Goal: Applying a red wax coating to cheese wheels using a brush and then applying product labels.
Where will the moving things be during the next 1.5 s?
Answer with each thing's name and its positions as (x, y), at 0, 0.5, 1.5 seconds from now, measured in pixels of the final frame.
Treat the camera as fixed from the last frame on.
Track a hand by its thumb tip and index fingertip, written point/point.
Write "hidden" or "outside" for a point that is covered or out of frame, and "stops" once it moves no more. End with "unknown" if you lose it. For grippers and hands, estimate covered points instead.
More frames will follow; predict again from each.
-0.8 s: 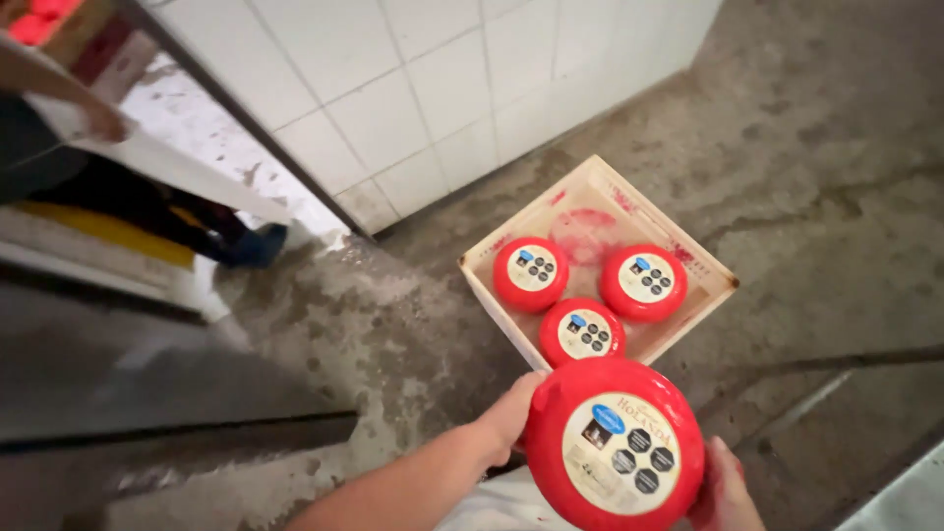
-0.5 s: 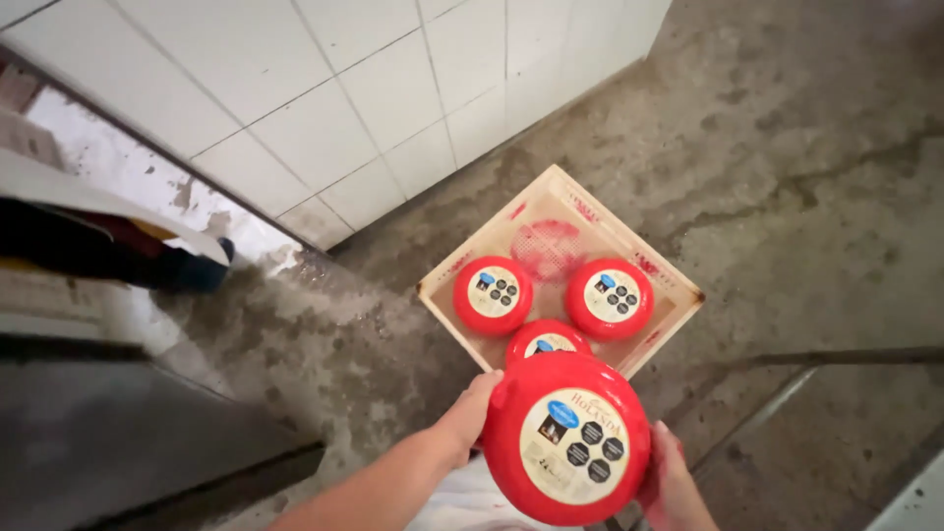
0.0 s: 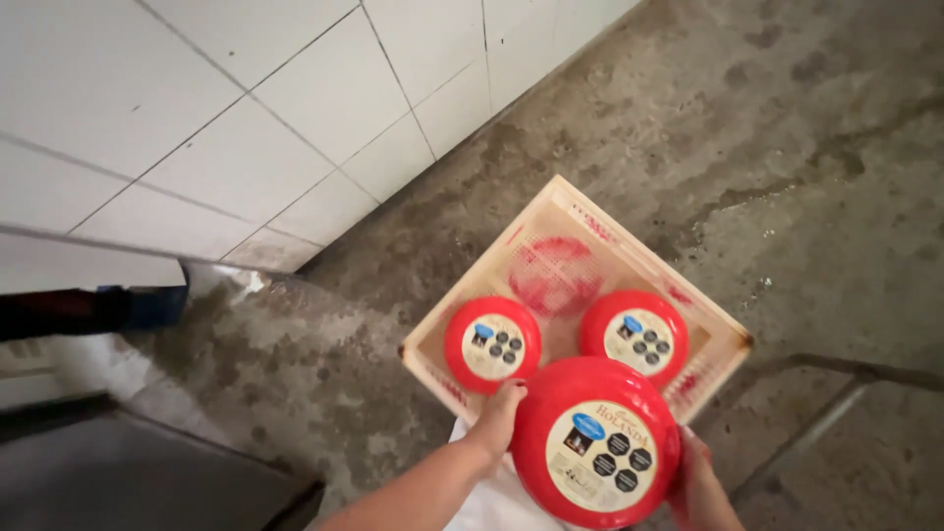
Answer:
red waxed cheese wheel with label: (596, 441) (561, 275) (558, 258)
left hand: (521, 388)/(536, 390) (515, 232)/(515, 238) (521, 228)/(499, 254)
right hand: (678, 426)/(655, 421) (623, 256)/(604, 270) (609, 252)/(612, 258)

